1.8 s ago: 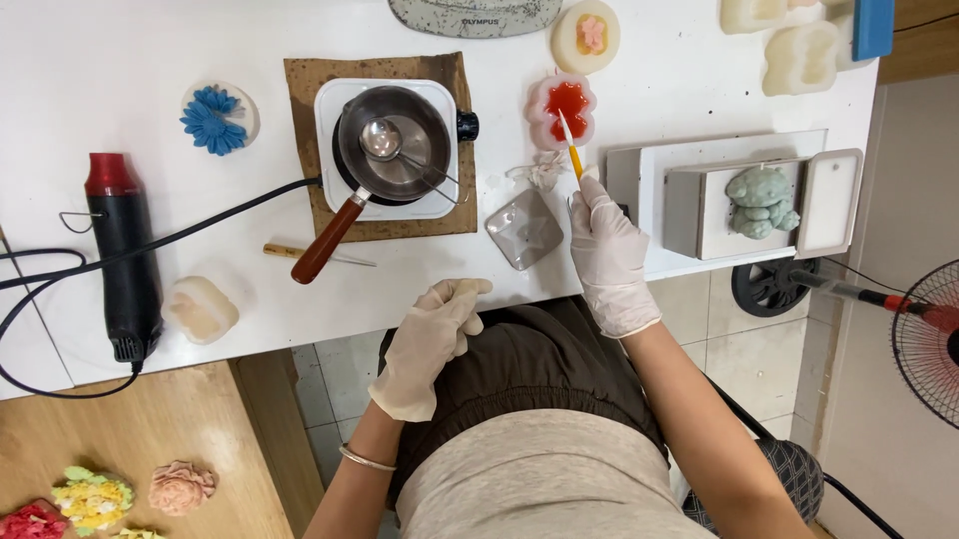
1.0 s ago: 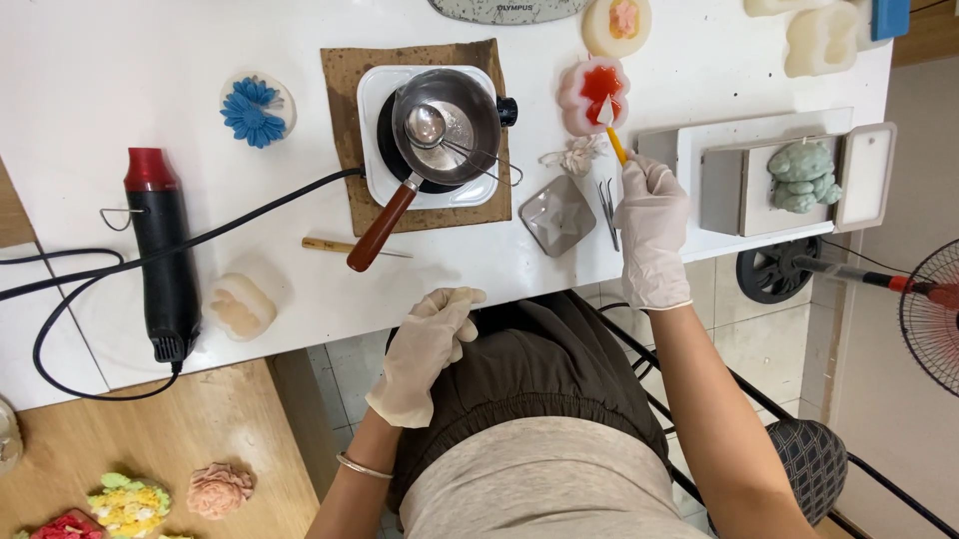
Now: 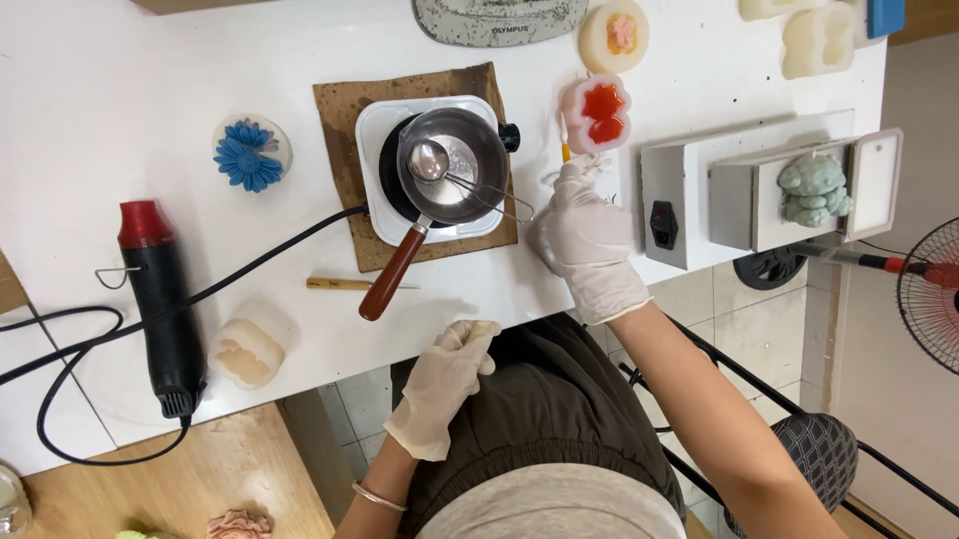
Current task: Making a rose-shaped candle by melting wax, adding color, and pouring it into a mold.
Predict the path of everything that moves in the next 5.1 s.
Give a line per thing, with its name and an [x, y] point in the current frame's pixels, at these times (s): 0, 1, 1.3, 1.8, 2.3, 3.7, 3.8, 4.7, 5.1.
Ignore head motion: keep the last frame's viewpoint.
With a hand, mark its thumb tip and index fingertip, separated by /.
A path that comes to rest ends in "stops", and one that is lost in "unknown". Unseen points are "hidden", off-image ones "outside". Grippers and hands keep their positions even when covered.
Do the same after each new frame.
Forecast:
yellow sculpting tool with white tips: [565, 151] [558, 149] [557, 148] [576, 134] [599, 170] [606, 185] [607, 185] [620, 149] [617, 142]
left hand: [489, 334]/[494, 336] [473, 324]/[489, 325] [476, 321]/[492, 319] [490, 298]/[501, 315] [593, 222]/[591, 204] [617, 115]/[619, 139] [609, 116]/[604, 134] [619, 121]/[617, 133] [607, 130]/[593, 135]
right hand: [561, 196]/[567, 167] [552, 154]/[553, 158] [560, 156]/[562, 155] [592, 152]/[582, 147] [635, 189]/[619, 197] [638, 208]/[626, 199] [640, 211]/[628, 202] [664, 169]/[659, 149] [668, 175]/[656, 160]

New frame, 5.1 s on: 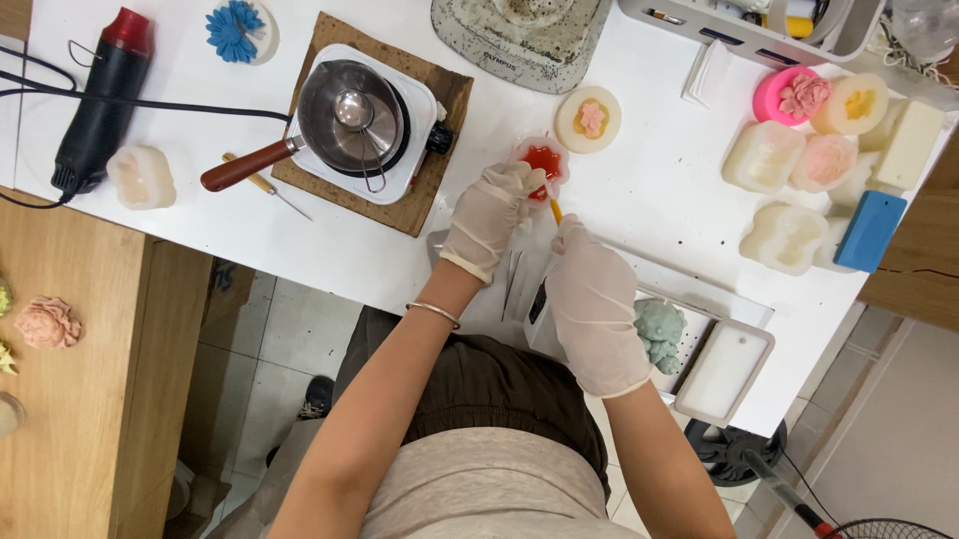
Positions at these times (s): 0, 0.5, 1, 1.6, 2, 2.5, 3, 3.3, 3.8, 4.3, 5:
yellow sculpting tool with white tips: [556, 211] [591, 210] [632, 194] [617, 135] stops
small steel saucepan with wooden handle: [351, 118] [351, 118] [351, 118] [351, 118] [351, 118] [351, 118] [336, 101] [325, 90] [319, 103] [338, 91] [303, 96]
metal spoon with wire handle: [363, 135] [363, 135] [363, 135] [363, 135] [363, 135] [363, 135] [363, 135] [316, 113] [313, 155] [449, 253] [509, 254]
left hand: [539, 188]/[533, 189] [516, 230]/[512, 223] [239, 219]/[217, 216] [181, 164]/[134, 121] [188, 140]/[164, 104] [203, 136]/[192, 96] [261, 139]/[282, 176] [251, 147]/[271, 168] [248, 169]/[259, 172] [265, 152]/[282, 170] [248, 170]/[261, 207]
right hand: [562, 256]/[563, 239] [599, 241]/[607, 233] [626, 210]/[638, 193] [634, 335]/[679, 297] outside [502, 478]/[516, 455] [331, 163]/[391, 127] [324, 129]/[325, 118] [313, 234]/[309, 205] [463, 330]/[472, 317] [517, 313]/[518, 296]

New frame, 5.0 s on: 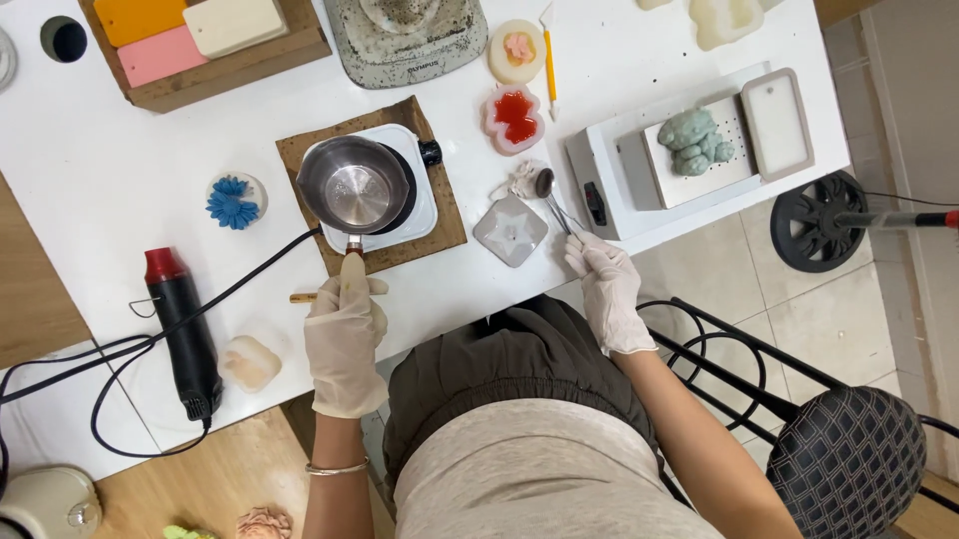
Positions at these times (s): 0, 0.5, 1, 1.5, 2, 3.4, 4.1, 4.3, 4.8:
small steel saucepan with wooden handle: [354, 186] [392, 179] [411, 189] [422, 221] [426, 245] [468, 172] [484, 179] [469, 194] [456, 179]
crumpled stained white tissue: [518, 180] [518, 180] [522, 155] [421, 192] [429, 223] [458, 173] [460, 181] [469, 170] [460, 161]
left hand: [357, 264]/[377, 291] [402, 254]/[420, 282] [424, 265]/[433, 277] [409, 322]/[421, 276] [419, 322]/[394, 331] [467, 273]/[458, 273] [481, 297]/[466, 293] [482, 291]/[461, 297] [460, 277]/[439, 279]
right hand: [589, 247]/[578, 236] [577, 250]/[577, 232] [517, 172]/[509, 173] [482, 238]/[428, 205] [446, 239]/[436, 233] [454, 180]/[455, 182] [452, 195]/[449, 190] [466, 207]/[464, 193] [465, 191]/[451, 181]

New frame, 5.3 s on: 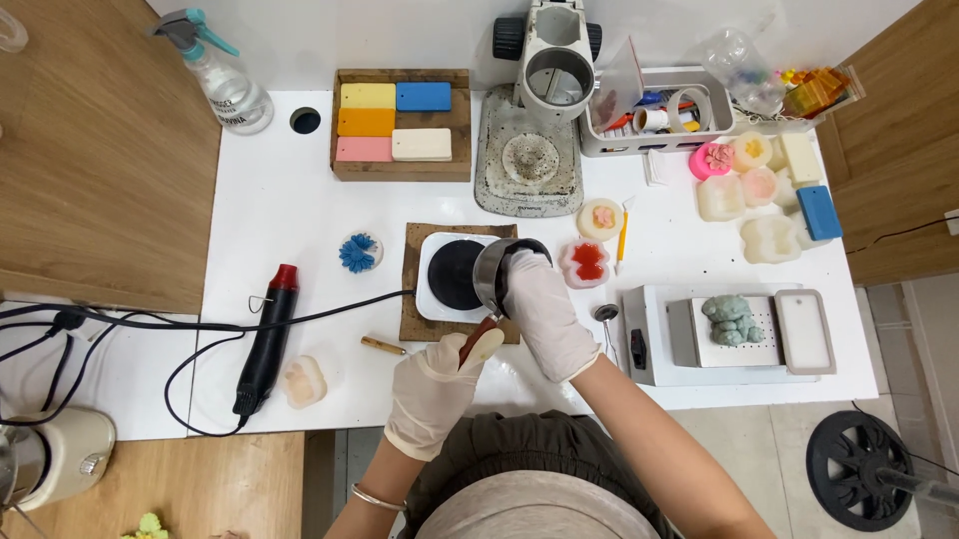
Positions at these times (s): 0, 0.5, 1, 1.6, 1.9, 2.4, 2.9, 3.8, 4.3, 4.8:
small steel saucepan with wooden handle: [508, 277] [510, 273] [495, 264] [464, 269] [461, 268] [451, 258] [464, 253] stops
crumpled stained white tissue: [520, 262] [521, 254] [541, 325] [542, 312] [547, 314] [545, 293] stops
left hand: [492, 346]/[468, 355] [497, 343]/[468, 357] [470, 333]/[461, 326] [446, 328]/[445, 343] [437, 328]/[442, 338] [424, 319]/[432, 336] [345, 352]/[356, 346] [403, 367]/[337, 360] [711, 434]/[706, 423] [612, 341]/[616, 337]
right hand: [516, 273]/[511, 265] [523, 263]/[523, 261] [530, 301]/[524, 319] [565, 301]/[557, 307] [559, 322]/[560, 321] [542, 323]/[540, 317] [512, 257]/[508, 265] [514, 256]/[521, 237] [752, 295]/[736, 214] [683, 293]/[647, 295]

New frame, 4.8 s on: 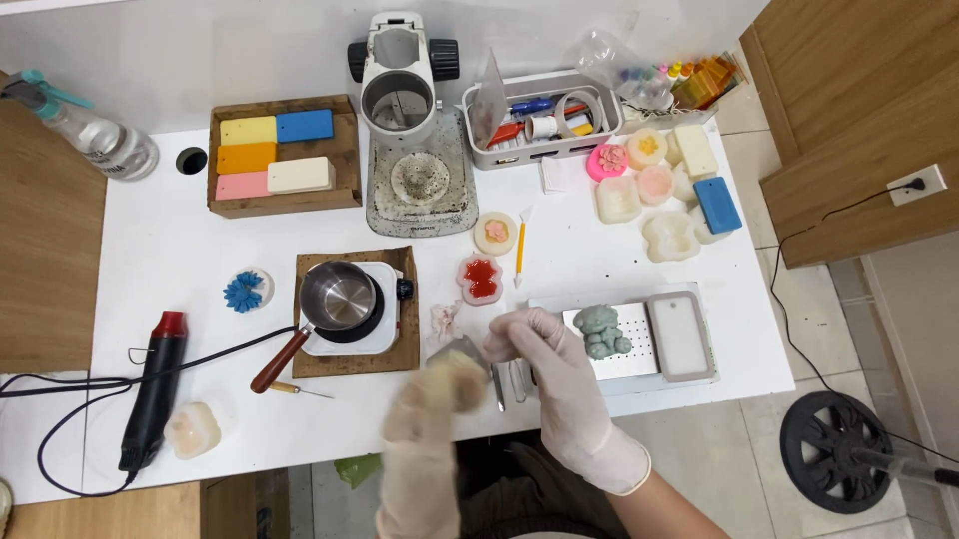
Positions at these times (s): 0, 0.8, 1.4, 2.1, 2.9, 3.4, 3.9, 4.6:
pink wax rose: [610, 157] [610, 157] [610, 157] [610, 157] [637, 171] [509, 275] [422, 381] [394, 306]
left hand: [459, 387]/[471, 379] [381, 308]/[362, 278] [239, 372]/[286, 354] [400, 422]/[402, 408] [419, 435]/[412, 430] [291, 396]/[282, 385] [285, 316]/[257, 252] [270, 304]/[207, 258]
right hand: [521, 333]/[493, 336] [377, 461]/[407, 456] [541, 321]/[532, 331] [697, 189]/[703, 180] [621, 185]/[635, 174] [491, 300]/[484, 267] [409, 400]/[410, 364] [358, 306]/[357, 265]

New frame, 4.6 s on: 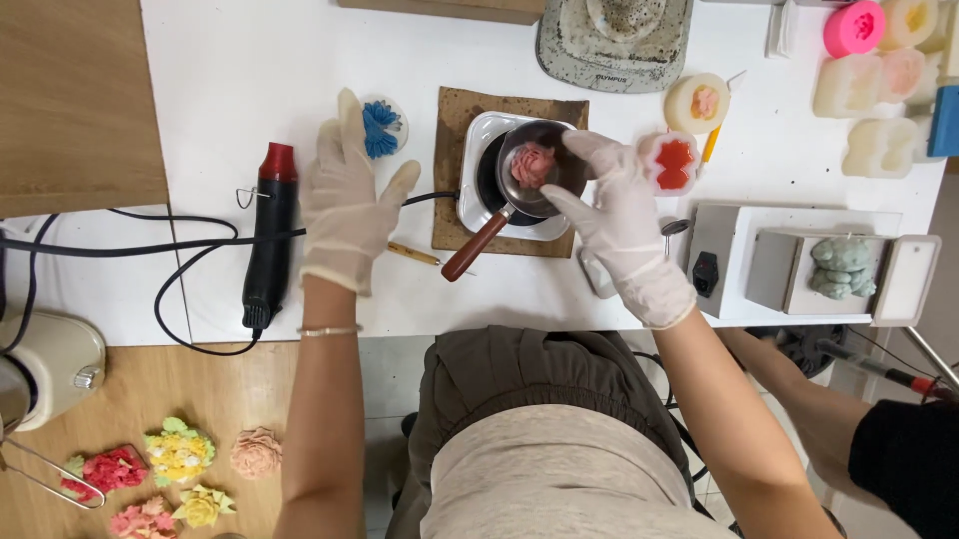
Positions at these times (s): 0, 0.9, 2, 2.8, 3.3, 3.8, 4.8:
small steel saucepan with wooden handle: [539, 168] [542, 174] [547, 189] [541, 184] [535, 180] [526, 186] [515, 189]
metal spoon with wire handle: [670, 237] [670, 237] [647, 175] [584, 196] [553, 188] [531, 186] [531, 186]
left hand: [419, 171]/[336, 89] [544, 273]/[530, 275] [561, 290]/[535, 307] [560, 291]/[527, 296] [555, 294]/[527, 289] [546, 296]/[502, 275] [497, 337]/[447, 313]
right hand: [551, 195]/[573, 141] [671, 277]/[685, 276] [687, 226]/[693, 207] [617, 210]/[620, 198] [605, 209]/[593, 189] [679, 174]/[663, 150] [611, 150]/[595, 167]

